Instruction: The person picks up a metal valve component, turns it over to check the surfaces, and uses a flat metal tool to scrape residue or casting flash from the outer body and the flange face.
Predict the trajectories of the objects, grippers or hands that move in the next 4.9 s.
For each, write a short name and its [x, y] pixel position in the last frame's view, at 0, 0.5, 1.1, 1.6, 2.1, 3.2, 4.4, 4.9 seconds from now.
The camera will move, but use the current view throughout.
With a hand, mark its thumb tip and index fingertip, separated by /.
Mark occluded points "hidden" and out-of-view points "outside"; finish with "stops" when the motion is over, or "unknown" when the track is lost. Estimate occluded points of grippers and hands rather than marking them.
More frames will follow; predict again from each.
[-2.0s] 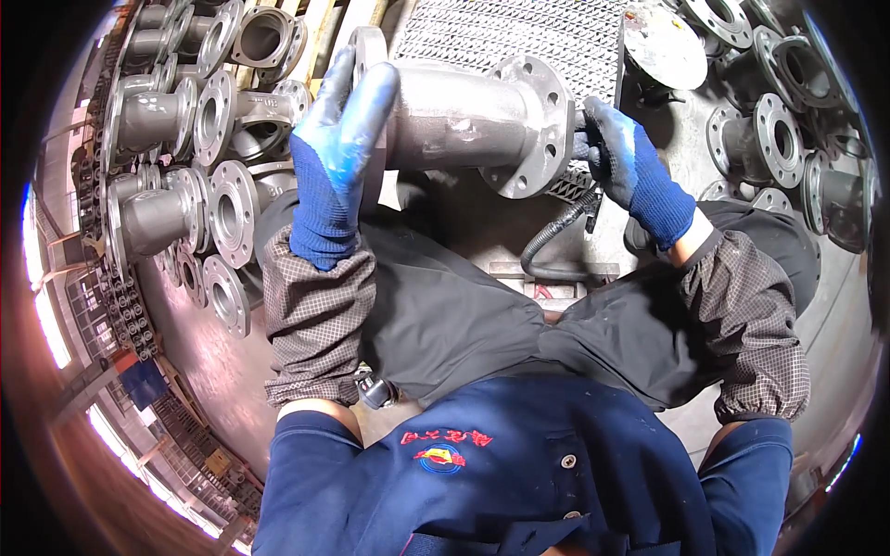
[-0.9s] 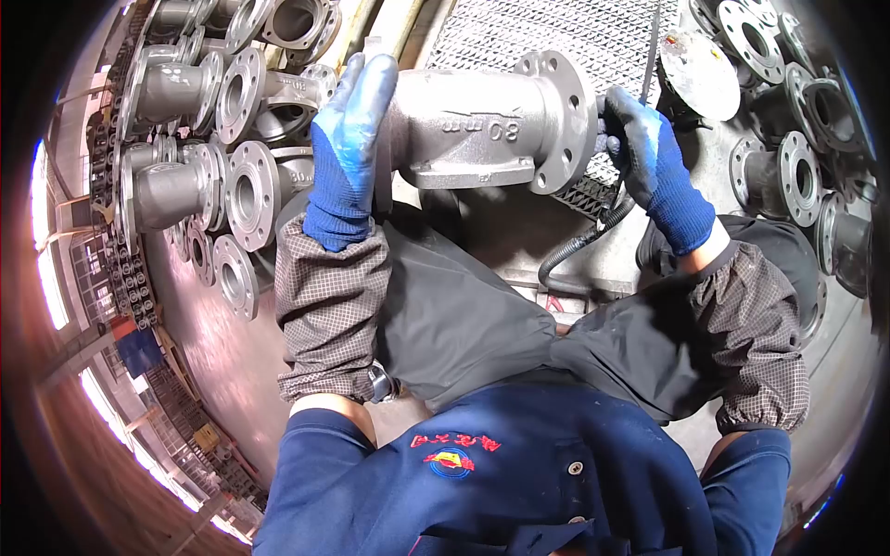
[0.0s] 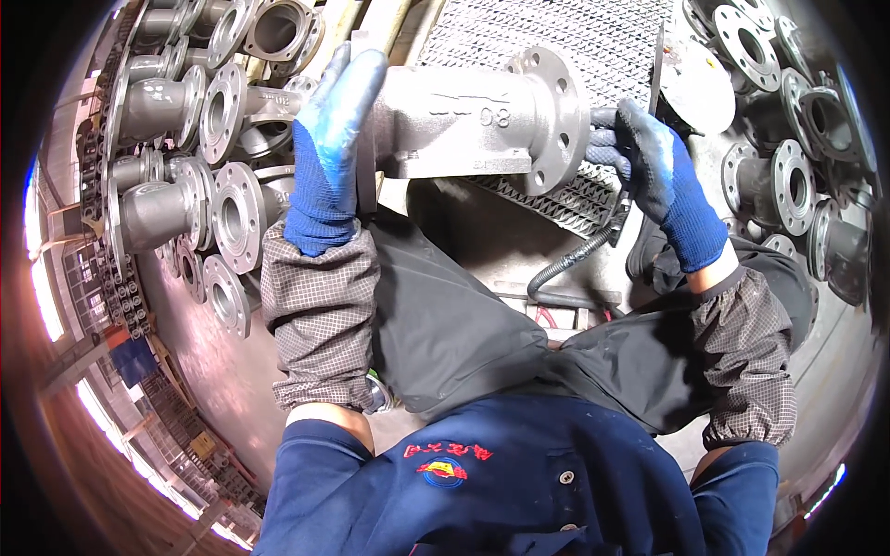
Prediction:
grey flanged metal valve body: [466, 121] [511, 141] [444, 137] [426, 155] [481, 127] [553, 124] [465, 132] [446, 144]
flat metal scraper blade: [656, 76] [661, 13] [591, 58] [576, 64] hidden [701, 64] [624, 93] [594, 72]
left hand: [379, 102]/[384, 48] [496, 95]/[508, 29] [373, 121]/[379, 103] [346, 143]/[336, 126] [431, 106]/[430, 75] [440, 71]/[478, 64] [394, 132]/[371, 78] [345, 124]/[350, 96]
right hand: [628, 94]/[588, 115] [628, 28]/[585, 56] [547, 105]/[545, 109] [532, 95]/[514, 93] [576, 86]/[552, 53] [646, 115]/[650, 92] [567, 136]/[565, 113] [558, 129]/[552, 94]

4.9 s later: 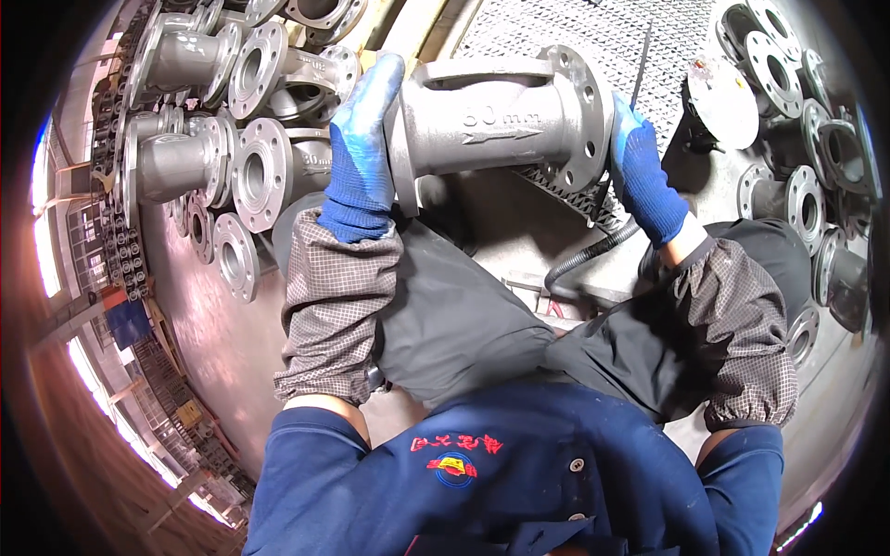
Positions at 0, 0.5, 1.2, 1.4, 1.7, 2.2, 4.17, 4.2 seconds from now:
grey flanged metal valve body: [494, 122] [524, 113] [567, 92] [580, 88] [563, 96] [573, 90] [519, 91] [518, 92]
flat metal scraper blade: [638, 78] [685, 120] [717, 147] [715, 139] [711, 131] [710, 129] [611, 76] [609, 75]
left hand: [402, 85]/[406, 61] [454, 101]/[476, 58] [473, 66]/[508, 16] [493, 50]/outside [501, 35]/[460, 2] [522, 45]/outside [429, 74]/[445, 33] [423, 76]/[436, 34]
right hand: [598, 126]/[596, 92] [657, 136]/[650, 132] [729, 176]/[730, 165] [728, 179]/[728, 155] [727, 171]/[724, 144] [724, 166]/[721, 145] [636, 139]/[636, 98] [632, 139]/[632, 96]

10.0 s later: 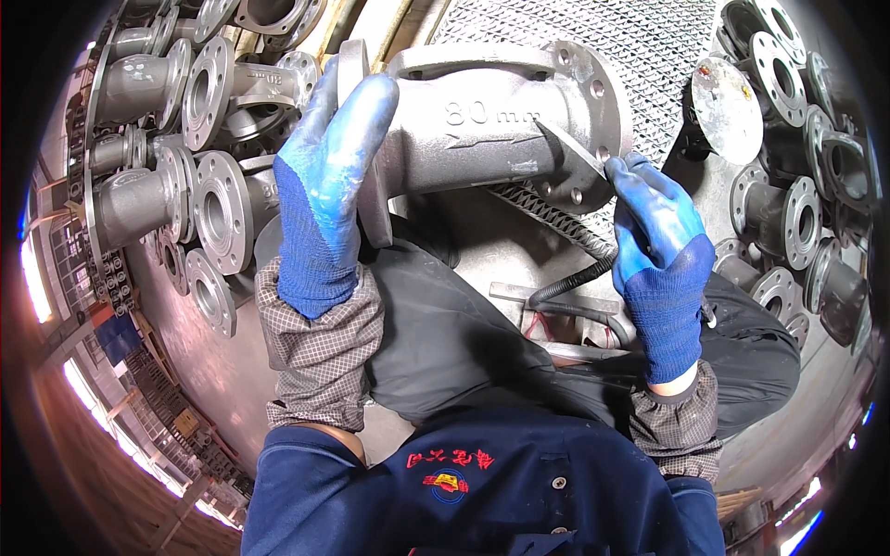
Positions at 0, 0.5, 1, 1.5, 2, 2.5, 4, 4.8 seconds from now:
flat metal scraper blade: [578, 149] [579, 149] [579, 151] [578, 154] [588, 161] [723, 146] [574, 158] [578, 153]
left hand: [384, 132]/[400, 81] [379, 135]/[401, 81] [386, 128]/[389, 70] [381, 134]/[404, 79] [379, 135]/[389, 78] [369, 142]/[372, 82] [397, 131]/[402, 78] [388, 128]/[400, 80]
right hand: [638, 218]/[620, 167] [637, 215]/[618, 166] [638, 215]/[620, 166] [639, 217]/[622, 168] [634, 227]/[624, 172] [735, 200]/[739, 161] [630, 228]/[609, 171] [627, 231]/[615, 167]

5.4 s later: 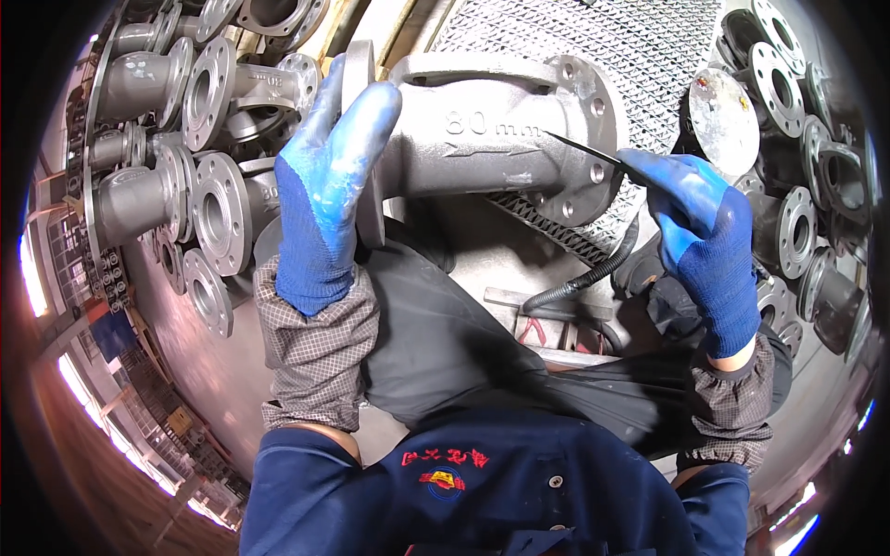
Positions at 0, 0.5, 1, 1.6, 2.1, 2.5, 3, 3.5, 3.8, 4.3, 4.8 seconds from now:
grey flanged metal valve body: [481, 135] [485, 133] [484, 132] [486, 129] [486, 133] [485, 133] [485, 132] [488, 133] [485, 131] [480, 141] [443, 168]
flat metal scraper blade: [594, 153] [591, 153] [590, 154] [591, 150] [630, 85] [636, 78] [643, 70] [649, 64] [570, 112] [608, 111] [558, 154]
left hand: [392, 132]/[399, 80] [409, 130]/[396, 69] [409, 135]/[403, 72] [401, 101]/[361, 54] [396, 127]/[410, 85] [413, 113]/[363, 52] [408, 119]/[382, 60] [412, 97]/[365, 54] [396, 124]/[412, 76] [400, 127]/[378, 63] [362, 176]/[343, 120]
right hand: [665, 198]/[635, 155] [662, 197]/[633, 150] [659, 193]/[630, 152] [661, 193]/[632, 150] [632, 130]/[649, 76] [555, 117]/[607, 28] [548, 116]/[600, 35] [619, 91]/[645, 46] [641, 197]/[610, 127] [636, 169]/[633, 127] [589, 209]/[586, 166]

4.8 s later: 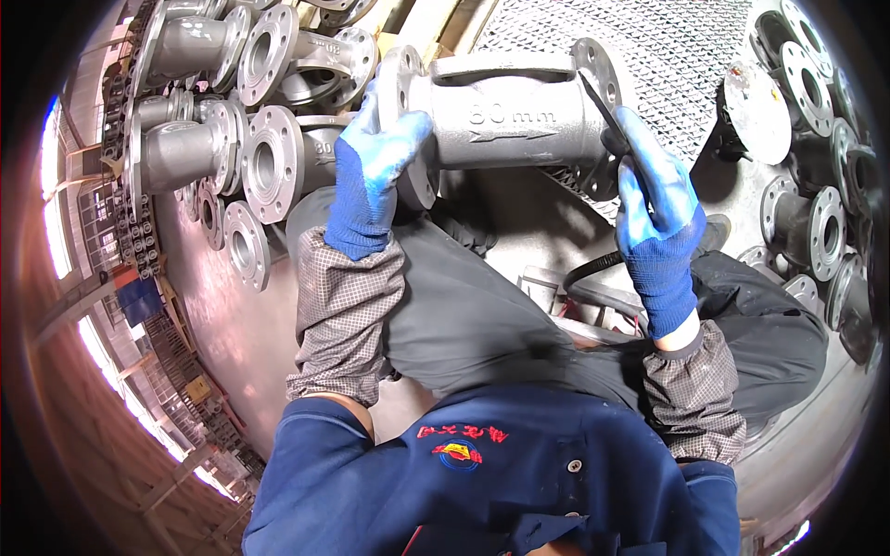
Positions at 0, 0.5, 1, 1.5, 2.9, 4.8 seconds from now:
grey flanged metal valve body: [501, 120] [520, 125] [545, 122] [553, 122] [558, 120] [560, 118]
flat metal scraper blade: [605, 114] [621, 137] [581, 156] [580, 156] [574, 157] [586, 158]
left hand: [423, 123]/[406, 76] [440, 118]/[411, 70] [483, 119]/[428, 54] [488, 120]/[432, 55] [495, 116]/[435, 45] [496, 112]/[441, 39]
right hand: [633, 169]/[630, 124] [641, 186]/[643, 144] [614, 210]/[608, 169] [613, 209]/[606, 170] [609, 220]/[599, 170] [621, 220]/[614, 168]

